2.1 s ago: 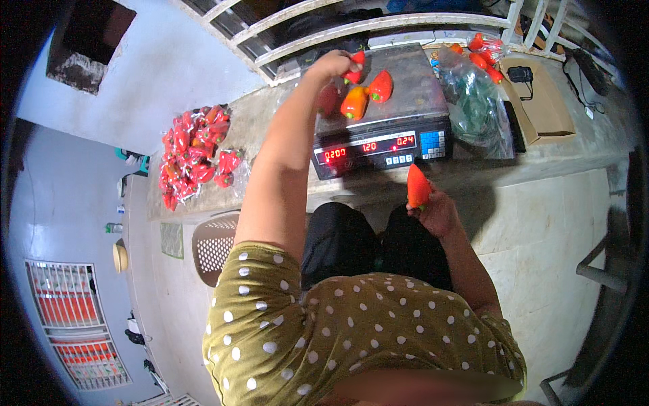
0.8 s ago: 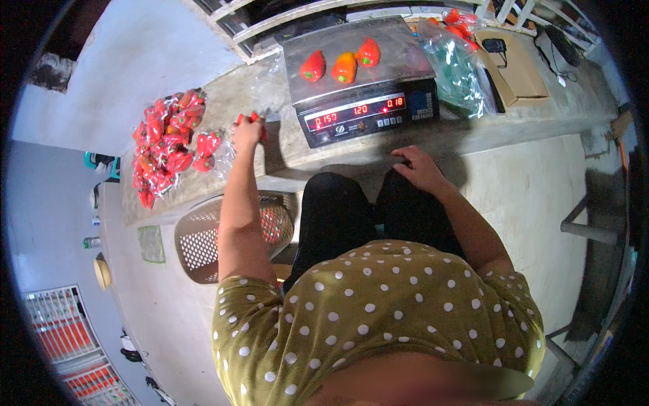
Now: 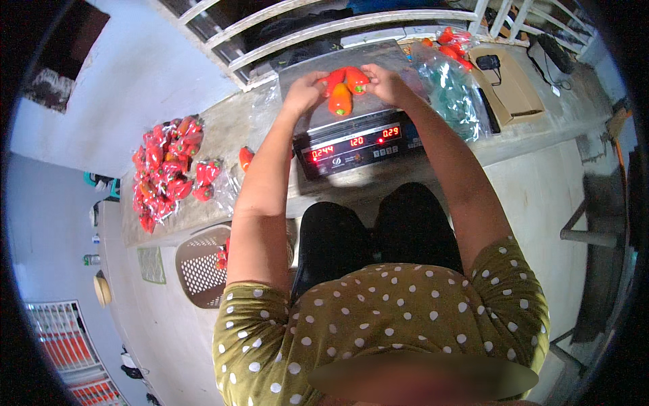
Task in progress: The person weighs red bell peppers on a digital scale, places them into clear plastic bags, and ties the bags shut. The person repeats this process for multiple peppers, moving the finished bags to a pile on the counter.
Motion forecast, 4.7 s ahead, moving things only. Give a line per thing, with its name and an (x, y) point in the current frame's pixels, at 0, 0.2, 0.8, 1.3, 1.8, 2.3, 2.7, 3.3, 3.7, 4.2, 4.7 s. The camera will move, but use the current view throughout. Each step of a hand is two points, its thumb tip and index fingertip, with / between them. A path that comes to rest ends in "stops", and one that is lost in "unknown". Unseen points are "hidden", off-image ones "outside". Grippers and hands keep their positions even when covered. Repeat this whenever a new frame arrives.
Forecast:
clear plastic bag: hidden hidden hidden (443, 74) (387, 78) (353, 128) (346, 196) (352, 238) (357, 231) (357, 221) (358, 224)
left hand: (326, 82)/(329, 77) (336, 91)/(323, 69) (403, 146)/(409, 121) (454, 103)/(447, 90) (374, 69)/(381, 70) (331, 102)/(335, 103) (292, 165)/(299, 162) (318, 218)/(321, 206) (336, 223)/(334, 210) (349, 225)/(343, 214) (335, 221)/(334, 202)
right hand: (364, 86)/(363, 67) (397, 102)/(399, 84) (464, 101)/(470, 104) (454, 87)/(454, 90) (450, 83)/(464, 76) (377, 114)/(388, 103) (320, 170)/(323, 174) (344, 202)/(341, 203) (350, 204)/(354, 209) (350, 208)/(354, 211) (377, 206)/(376, 215)

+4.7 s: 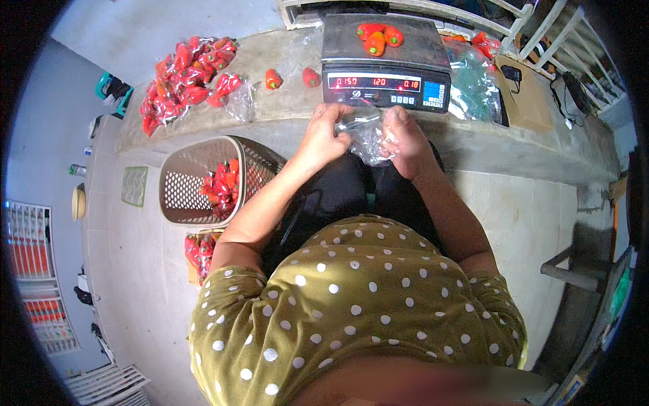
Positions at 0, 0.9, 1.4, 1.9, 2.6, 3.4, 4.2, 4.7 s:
orange bell pepper: (375, 44) (375, 44) (375, 44) (375, 44) (344, 30) (332, 48) (315, 34) (351, 36)
red bell pepper: (369, 30) (369, 30) (369, 30) (369, 30) (369, 30) (369, 30) (371, 30) outside
red bell pepper: (392, 37) (392, 37) (392, 37) (392, 37) (392, 37) (391, 11) (310, 23) (348, 21)
clear plastic bag: (367, 134) (346, 138) (344, 126) (341, 81) (329, 59) (340, 29) (315, 14) (347, 21)
left hand: (344, 131)/(349, 112) (328, 102)/(332, 103) (324, 112)/(331, 114) (315, 74)/(324, 60) (322, 62)/(323, 41) (326, 18)/(339, 1) (298, 2)/outside outside
right hand: (391, 114)/(387, 125) (355, 145)/(353, 128) (367, 115)/(351, 103) (370, 90)/(364, 75) (344, 46)/(340, 23) (394, 16)/(397, 5) (378, 40)/(367, 25) (359, 5)/outside

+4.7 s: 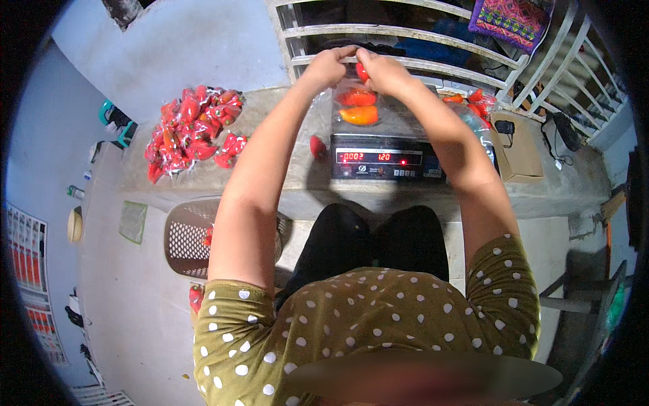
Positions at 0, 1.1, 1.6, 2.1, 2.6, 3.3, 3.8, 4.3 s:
orange bell pepper: (359, 116) (359, 126) (359, 135) (373, 177) (370, 359) (360, 203) (357, 195) (372, 222)
red bell pepper: (362, 71) (343, 114) (342, 125) (347, 168) (332, 342) (333, 205) (338, 212) (349, 211)
red bell pepper: (356, 98) (356, 111) (357, 117) (363, 161) (368, 345) (345, 232) (336, 189) (359, 202)
clear plastic bag: (355, 98) (351, 107) (349, 111) (360, 148) (363, 332) (337, 203) (342, 194) (359, 210)
left hand: (340, 71)/(352, 49) (343, 80)/(359, 57) (332, 60)/(347, 43) (324, 8)/outside (348, 350)/(411, 289) (327, 158)/(341, 173) (327, 182)/(326, 184) (341, 176)/(340, 183)
right hand: (367, 81)/(360, 55) (364, 111)/(363, 101) (376, 98)/(387, 85) (327, 70)/(332, 39) (298, 262)/(303, 237) (349, 245)/(363, 203) (377, 260)/(367, 230) (372, 229)/(358, 216)

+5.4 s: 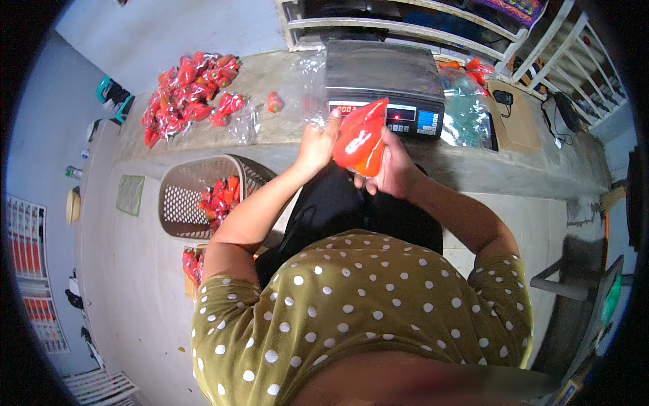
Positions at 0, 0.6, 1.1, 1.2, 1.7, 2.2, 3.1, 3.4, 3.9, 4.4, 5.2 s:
orange bell pepper: (371, 162) (367, 163) (316, 205) (311, 210) (289, 214) (326, 160) (347, 124) (355, 112) (414, 92) (389, 91) (353, 92)
clear plastic bag: (362, 139) (361, 140) (328, 193) (323, 199) (303, 211) (327, 150) (363, 160) (376, 103) (405, 80) (367, 109) (360, 81)
left hand: (335, 112)/(338, 133) (342, 113)/(339, 128) (363, 161)/(355, 174) (357, 168)/(346, 183) (350, 198)/(336, 198) (338, 120)/(324, 122) (372, 111)/(418, 82) (395, 75)/(402, 75) (362, 75)/(349, 42) (366, 91)/(349, 67) (354, 65)/(348, 72)
right hand: (378, 144)/(352, 154) (384, 128)/(352, 141) (378, 105)/(369, 115) (418, 61)/(417, 64) (359, 198)/(354, 207) (371, 60)/(378, 52) outside/(381, 8) outside (390, 10)/(404, 17) (363, 11)/(375, 15) (398, 61)/(395, 78)

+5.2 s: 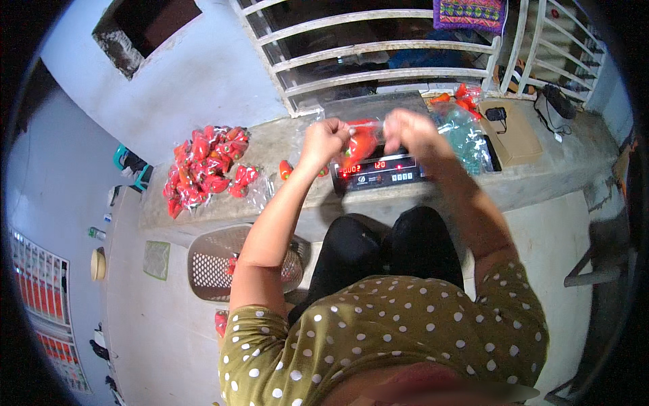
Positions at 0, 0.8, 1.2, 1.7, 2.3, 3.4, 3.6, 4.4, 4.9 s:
orange bell pepper: (354, 155) (385, 198) (378, 193) (379, 192) (367, 165) (356, 141) stops
clear plastic bag: (358, 144) (366, 198) (380, 182) (368, 179) (363, 161) (355, 138) stops
left hand: (351, 129)/(347, 136) (358, 161)/(356, 165) (353, 155)/(353, 158) (345, 153)/(346, 154) (350, 147)/(351, 145) (350, 125)/(349, 128) (349, 124)/(348, 128) (347, 128)/(350, 128) (347, 130)/(348, 133)
right hand: (386, 120)/(387, 137) (379, 164)/(374, 171) (371, 170)/(360, 179) (366, 161)/(360, 169) (362, 141)/(363, 146) (355, 128)/(355, 125) stops

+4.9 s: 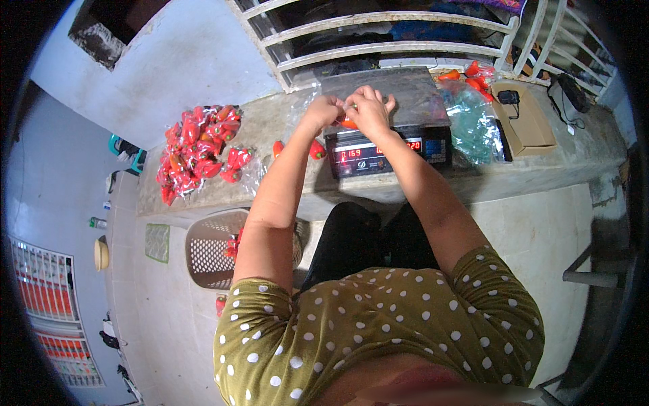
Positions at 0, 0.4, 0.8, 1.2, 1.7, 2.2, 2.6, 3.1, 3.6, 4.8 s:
clear plastic bag: (349, 121) (352, 118) (356, 118) (355, 115) (336, 166) (248, 247) hidden hidden hidden hidden
clear bag of red peppers: (237, 163) (237, 163) (237, 163) (237, 163) (237, 163) (237, 163) (235, 164) (303, 196) (327, 197) (330, 228)
left hand: (343, 110)/(344, 113) (344, 107)/(343, 106) (353, 102)/(358, 102) (353, 109)/(358, 108) (322, 144)/(321, 139) (251, 226)/(231, 225) (232, 149)/(233, 149) (181, 162)/(194, 120) (307, 203)/(314, 179) (262, 184)/(278, 180)
right hand: (347, 106)/(351, 106) (353, 105)/(355, 104) (361, 107)/(362, 104) (357, 108)/(360, 107) (319, 138)/(317, 134) (347, 219)/(343, 207) (337, 197)/(329, 182) (266, 152)/(270, 157) (303, 112)/(309, 127) (277, 187)/(271, 181)

